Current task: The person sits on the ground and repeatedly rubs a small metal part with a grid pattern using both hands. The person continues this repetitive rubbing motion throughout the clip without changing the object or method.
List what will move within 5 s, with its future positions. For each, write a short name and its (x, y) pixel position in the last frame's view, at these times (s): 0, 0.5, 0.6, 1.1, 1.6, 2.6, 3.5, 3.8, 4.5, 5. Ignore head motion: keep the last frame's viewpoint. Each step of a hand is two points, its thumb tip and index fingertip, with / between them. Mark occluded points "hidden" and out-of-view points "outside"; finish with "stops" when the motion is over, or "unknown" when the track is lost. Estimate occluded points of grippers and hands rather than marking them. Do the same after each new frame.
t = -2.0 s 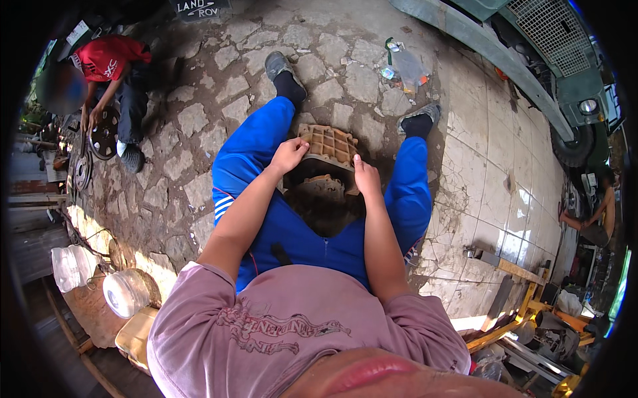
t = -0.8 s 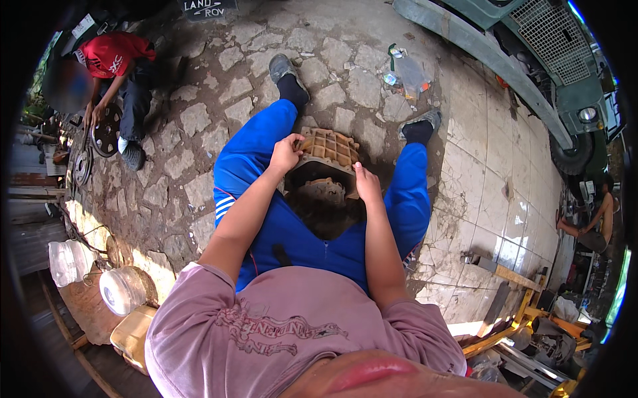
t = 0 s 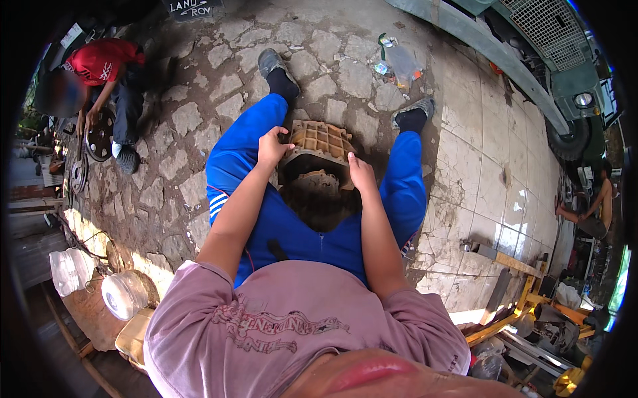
left hand: (293, 148)/(284, 134) (297, 141)/(294, 137) (298, 141)/(295, 138) (300, 144)/(299, 141) stops
right hand: (351, 152)/(348, 159) (349, 155)/(349, 161) (344, 159)/(347, 157) (336, 157)/(337, 152) (335, 155)/(336, 151) (332, 156)/(332, 154) (339, 149)/(338, 152) (340, 150)/(338, 153) (348, 150)/(347, 157) (346, 151)/(344, 157)

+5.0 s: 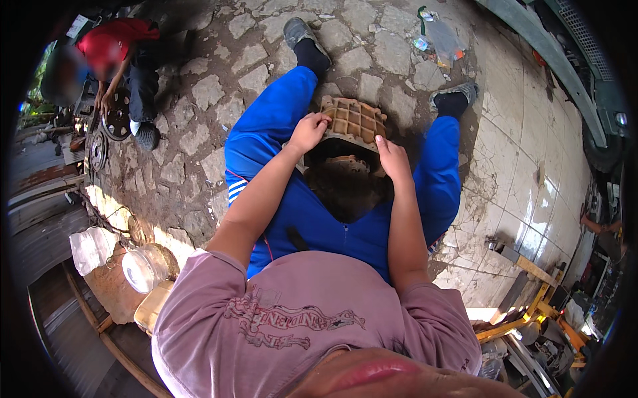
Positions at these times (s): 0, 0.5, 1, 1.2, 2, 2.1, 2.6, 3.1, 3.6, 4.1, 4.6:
left hand: (326, 121)/(328, 120) (321, 115)/(326, 109) (325, 132)/(318, 122) (333, 149)/(327, 137) (319, 120)/(317, 120) (322, 120)/(318, 121) (325, 127)/(320, 135) (315, 126)/(307, 132) (320, 130)/(312, 136) (321, 130)/(311, 137) (320, 120)/(316, 126)

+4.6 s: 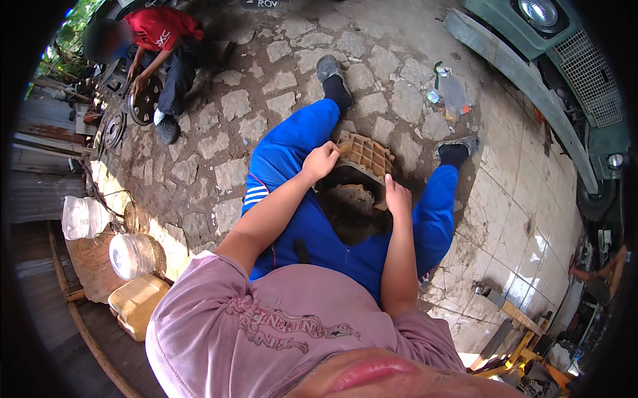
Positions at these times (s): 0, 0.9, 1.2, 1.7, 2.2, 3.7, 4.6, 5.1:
left hand: (339, 148)/(334, 153) (336, 155)/(329, 160) (334, 157)/(328, 159) (338, 159)/(332, 162) (336, 157)/(332, 160) (341, 158)/(331, 162) (341, 148)/(344, 146) (342, 147)/(347, 148)
right hand: (389, 174)/(389, 178) (390, 173)/(388, 180) (391, 172)/(389, 178) (390, 172)/(389, 173) (393, 174)/(391, 176) (385, 184)/(388, 181) (376, 178)/(379, 173) (376, 177)/(378, 172)

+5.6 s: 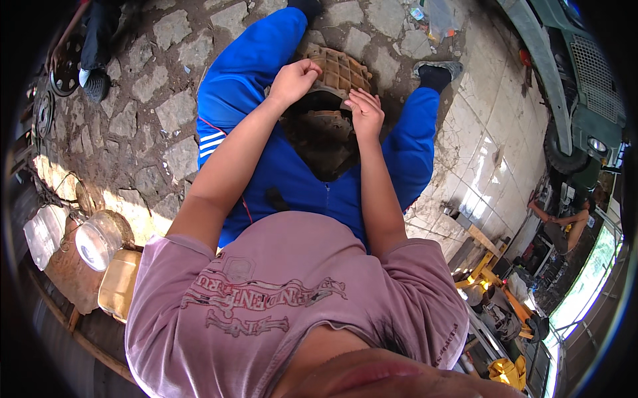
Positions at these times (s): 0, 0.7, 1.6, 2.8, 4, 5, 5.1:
left hand: (314, 73)/(317, 72) (307, 62)/(294, 75) (301, 67)/(293, 75) (315, 75)/(313, 70) (323, 97)/(315, 69) (314, 95)/(317, 73) (314, 97)/(318, 76)
right hand: (350, 100)/(351, 96) (349, 100)/(350, 97) (352, 98)/(353, 94) (338, 93)/(338, 87) (343, 96)/(344, 92) stops

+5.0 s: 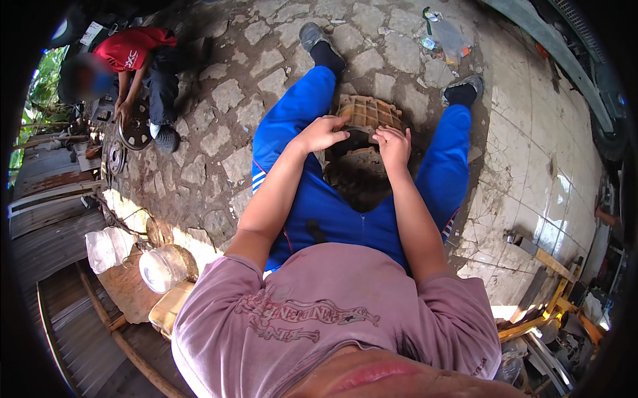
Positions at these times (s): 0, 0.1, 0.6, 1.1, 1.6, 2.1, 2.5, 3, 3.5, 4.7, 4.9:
left hand: (345, 137)/(346, 119) (346, 139)/(348, 120) (345, 134)/(346, 121) (340, 121)/(334, 117) (348, 126)/(332, 120) (345, 118)/(327, 123) (339, 113)/(332, 126) (345, 116)/(339, 123) (344, 114)/(340, 120) (346, 115)/(339, 124) (340, 122)/(336, 127)

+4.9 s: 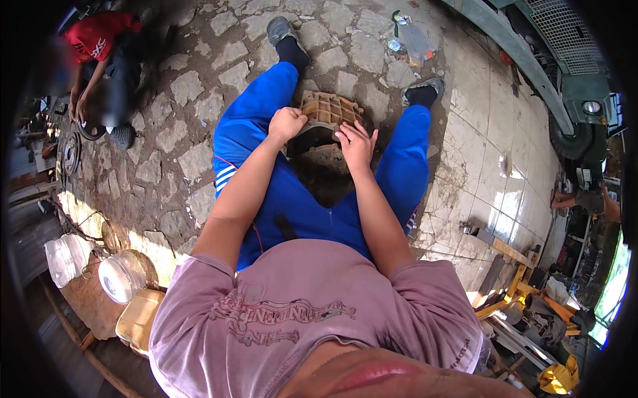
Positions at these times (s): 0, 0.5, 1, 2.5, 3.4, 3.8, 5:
left hand: (303, 118)/(298, 123) (300, 125)/(294, 128) (296, 131)/(289, 136) (296, 116)/(290, 115) (306, 119)/(295, 107) (297, 118)/(292, 129) (313, 126)/(309, 117)
right hand: (337, 133)/(341, 128) (331, 139)/(344, 125) (339, 129)/(342, 121) (350, 133)/(349, 135) (353, 129)/(357, 130) (356, 131)/(359, 133) (358, 133)/(358, 132)

